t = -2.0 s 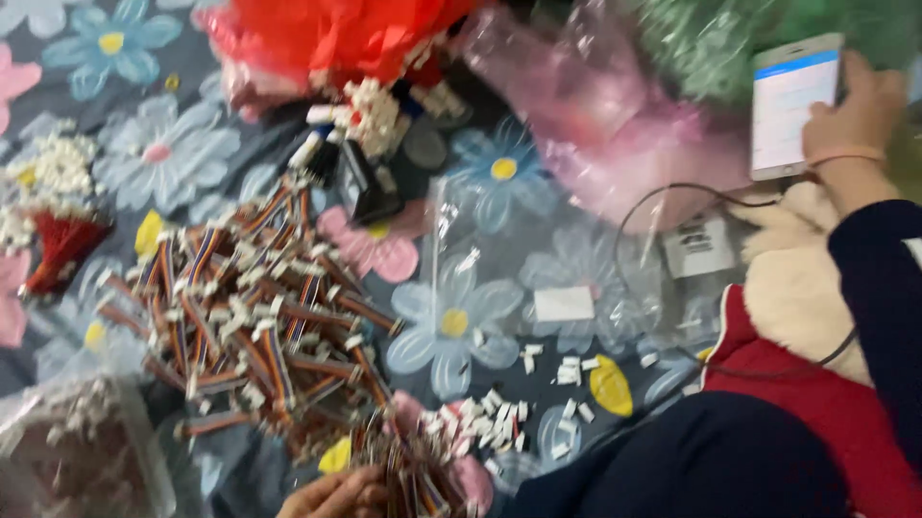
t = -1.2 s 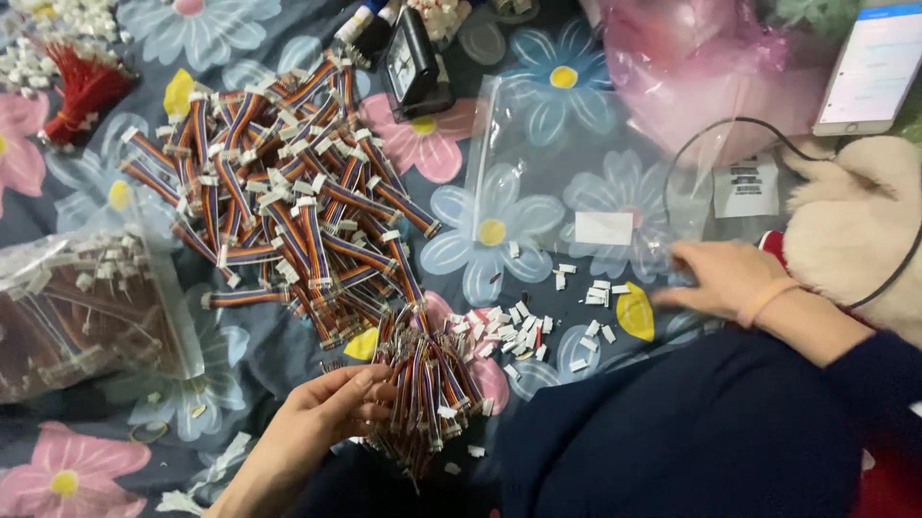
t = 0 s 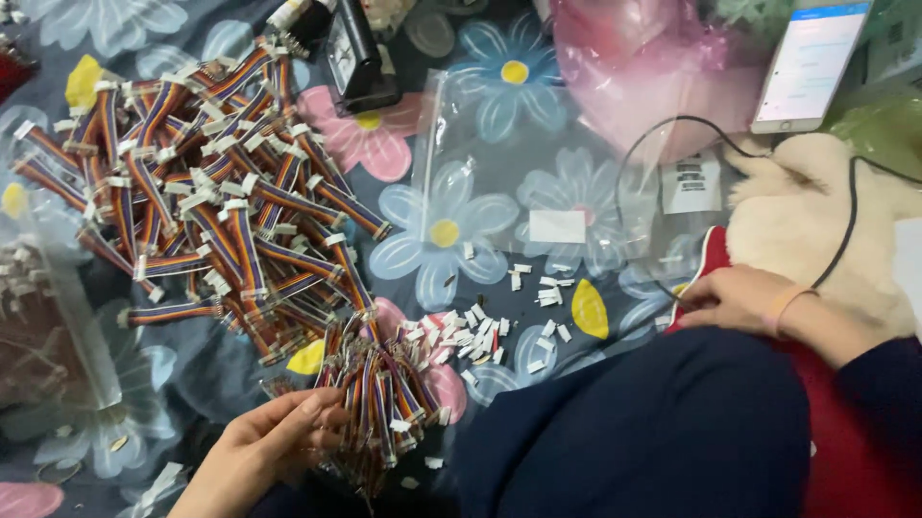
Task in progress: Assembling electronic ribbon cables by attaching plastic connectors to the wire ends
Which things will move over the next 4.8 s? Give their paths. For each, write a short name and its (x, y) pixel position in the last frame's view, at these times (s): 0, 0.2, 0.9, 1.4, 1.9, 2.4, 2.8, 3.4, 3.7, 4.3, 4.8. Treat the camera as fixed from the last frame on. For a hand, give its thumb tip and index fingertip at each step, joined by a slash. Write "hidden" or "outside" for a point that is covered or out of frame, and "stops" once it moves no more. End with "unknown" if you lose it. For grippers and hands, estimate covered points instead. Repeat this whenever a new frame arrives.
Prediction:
handful of white plastic connectors: (552, 295) (552, 295) (552, 295) (552, 295) (552, 295) (541, 293) (542, 297) hidden hidden hidden (572, 255)
left hand: (313, 405)/(337, 392) (307, 414)/(332, 402) (296, 422)/(321, 408) (299, 421)/(325, 411) (296, 423)/(326, 411) (311, 419)/(338, 411) (314, 418)/(339, 409) (312, 417)/(338, 410) (313, 417)/(338, 409) (292, 404)/(298, 432) (315, 405)/(301, 425)
right hand: (680, 325)/(683, 311) (683, 269)/(689, 253) (725, 279)/(712, 269) (652, 322)/(671, 317) (572, 358)/(534, 270) (525, 305)/(514, 257) (521, 312)/(510, 277) (517, 309)/(527, 289) (520, 310)/(534, 291) (514, 296)/(536, 286) (524, 221)/(533, 260)

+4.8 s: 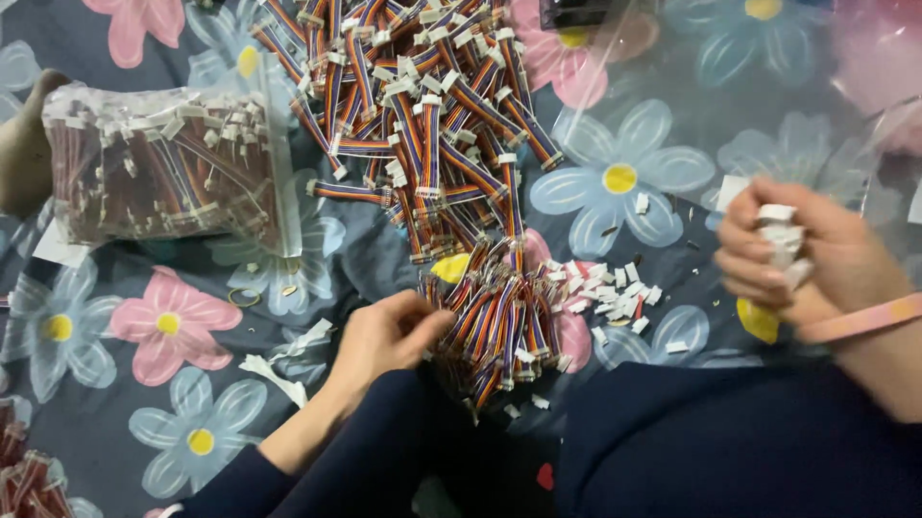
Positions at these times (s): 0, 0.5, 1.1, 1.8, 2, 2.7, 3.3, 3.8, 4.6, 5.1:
handful of white plastic connectors: (782, 242) (664, 316) (552, 386) (570, 375) (576, 371) (569, 344) (572, 354) (562, 367) (571, 355) (574, 357)
multicolored ribbon cable: hidden (491, 379) (486, 335) (500, 406) (516, 368) (516, 373) (515, 374) (523, 393) (501, 380) (502, 376)
left hand: (451, 317)/(434, 330) (489, 336)/(472, 352) (491, 324)/(519, 317) (533, 391)/(529, 418) (527, 345)/(531, 368) (525, 382)/(528, 400) (519, 381)/(519, 403) (527, 403)/(516, 428) (506, 381)/(500, 398) (513, 388)/(496, 403)
right hand: (755, 184)/(756, 231) (530, 398)/(503, 392) (499, 384)/(501, 403) (527, 344)/(513, 352) (543, 320)/(518, 324) (543, 347)/(526, 327) (537, 356)/(536, 352) (528, 371)/(511, 364) (540, 369)/(524, 353) (535, 368)/(528, 355)

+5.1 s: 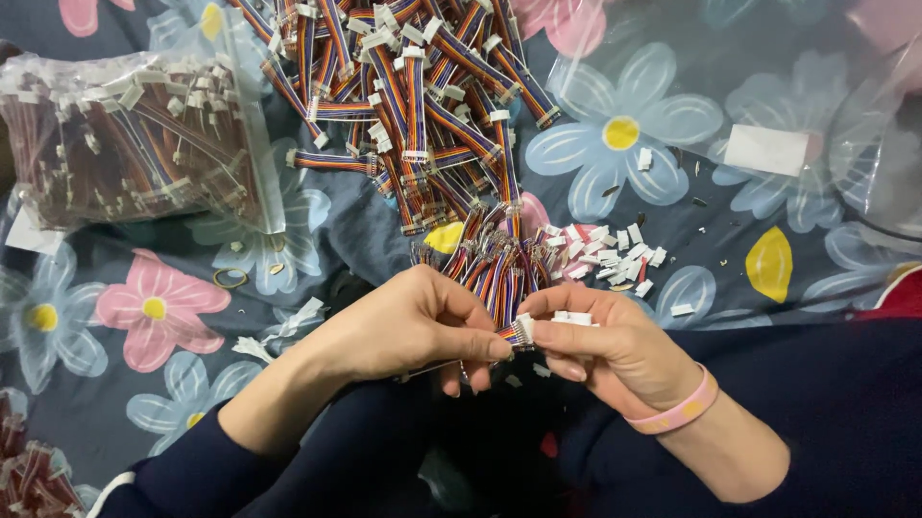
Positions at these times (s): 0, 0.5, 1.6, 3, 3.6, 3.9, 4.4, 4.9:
handful of white plastic connectors: (573, 319) (567, 328) (564, 327) (568, 337) (587, 342) (598, 345) (591, 337) (590, 353)
multicolored ribbon cable: (497, 340) (492, 337) (494, 328) (421, 200) stops
multicolored ribbon cable: hidden hidden hidden (496, 285) (507, 363) (534, 310) (519, 334) (520, 334)
left hand: (509, 352)/(492, 368) (507, 337)/(488, 359) (501, 326)/(457, 343) (517, 323)/(539, 319) (528, 342)/(545, 366) (529, 305)/(535, 321) (528, 334)/(540, 355) (530, 338)/(536, 360)
right hand: (533, 331)/(525, 318) (515, 335)/(514, 327) (517, 329)/(512, 314) (519, 330)/(537, 367) (539, 297)/(497, 301) (542, 277)/(539, 295) (547, 304)/(532, 293) (543, 313)/(516, 315)

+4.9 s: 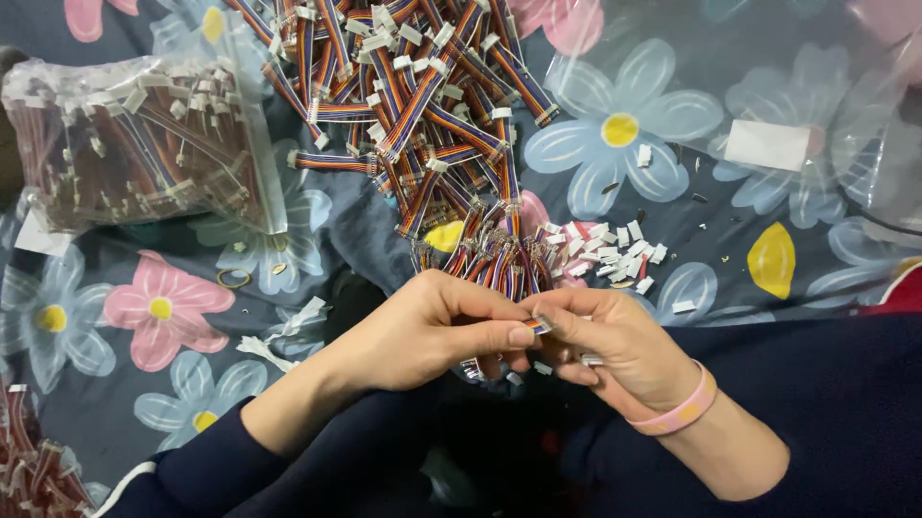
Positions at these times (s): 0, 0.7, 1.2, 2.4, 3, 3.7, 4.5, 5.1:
handful of white plastic connectors: (589, 353) (579, 316) (581, 316) (580, 319) (576, 320) (567, 319) (569, 321) hidden
multicolored ribbon cable: (519, 334) (503, 340) (502, 343) (499, 343) (498, 338) (496, 324) (502, 317) (408, 206)
left hand: (527, 338)/(534, 360) (511, 340)/(511, 362) (513, 346)/(501, 369) (511, 351)/(493, 370) (509, 340)/(494, 359) (505, 326)/(478, 364) (510, 316)/(478, 348) (496, 321)/(476, 329)
right hand: (542, 312)/(516, 314) (539, 326)/(523, 314) (536, 327)/(523, 315) (530, 333)/(521, 321) (525, 327)/(512, 317) (518, 319)/(512, 311) (524, 319)/(516, 305) (545, 268)/(549, 315)

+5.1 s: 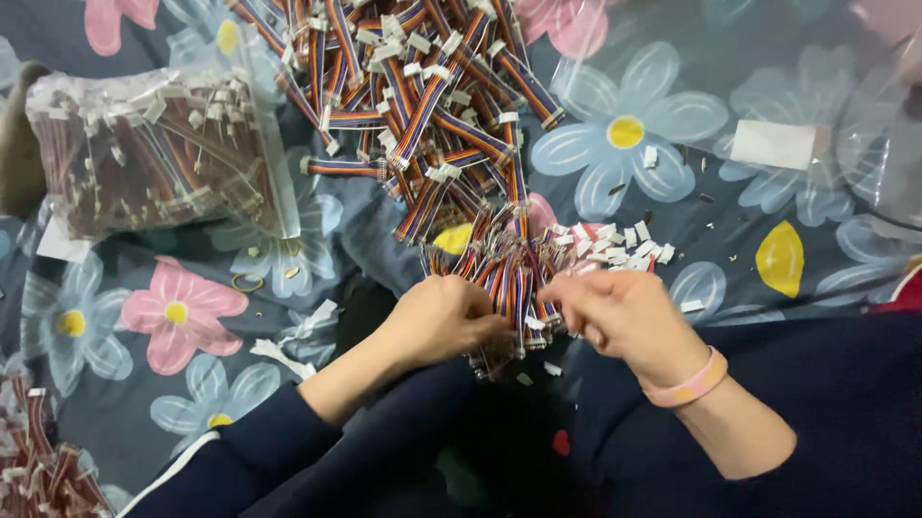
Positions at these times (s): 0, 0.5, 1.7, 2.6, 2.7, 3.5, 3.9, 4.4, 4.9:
handful of white plastic connectors: hidden hidden hidden (594, 303) (594, 305) (590, 314) (596, 324) (599, 335) (588, 320)
multicolored ribbon cable: hidden (519, 305) (513, 265) (510, 349) (510, 352) (532, 301) (526, 325) (528, 326) (529, 337)
left hand: (504, 321)/(484, 329) (502, 323)/(473, 322) (522, 303)/(560, 294) (534, 318)/(554, 339) (543, 322)/(557, 348) (526, 291)/(539, 302) (532, 328)/(542, 341) (541, 334)/(549, 341) (538, 346)/(544, 354)
right hand: (552, 268)/(556, 314) (527, 349)/(518, 351) (523, 319)/(551, 360) (529, 299)/(522, 300) (530, 301)/(526, 301) (582, 272)/(526, 259) (564, 295)/(553, 290) (557, 312)/(540, 290) (552, 350)/(539, 324)

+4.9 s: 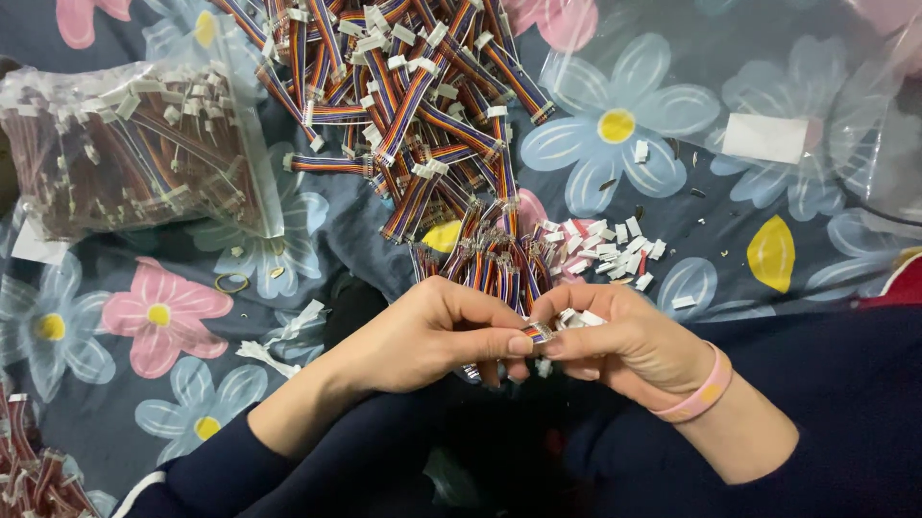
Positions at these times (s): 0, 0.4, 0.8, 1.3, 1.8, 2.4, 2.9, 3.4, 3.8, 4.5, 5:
handful of white plastic connectors: (579, 319) (584, 315) (586, 315) (581, 317) (570, 312) (565, 316) (559, 324) (572, 304) (568, 301) (591, 305) hidden
multicolored ribbon cable: (519, 338) (503, 339) (502, 338) (501, 337) (498, 322) (498, 321) (496, 321) (505, 295) (509, 292) (478, 147) (478, 147)
left hand: (528, 348)/(534, 356) (514, 346)/(514, 359) (516, 347)/(513, 362) (515, 342)/(507, 352) (519, 327)/(519, 342) (508, 332)/(508, 365) (497, 323)/(470, 349) (509, 297)/(498, 300) (512, 291)/(500, 298) (506, 318)/(466, 312) (506, 327)/(494, 352)
right hand: (543, 351)/(529, 324) (543, 339)/(528, 314) (542, 337)/(528, 312) (535, 337)/(524, 312) (528, 319)/(524, 303) (517, 317)/(516, 299) (518, 329)/(510, 309) (535, 303)/(530, 290) (530, 300)/(524, 288) (576, 246)/(550, 271) (504, 338)/(503, 366)

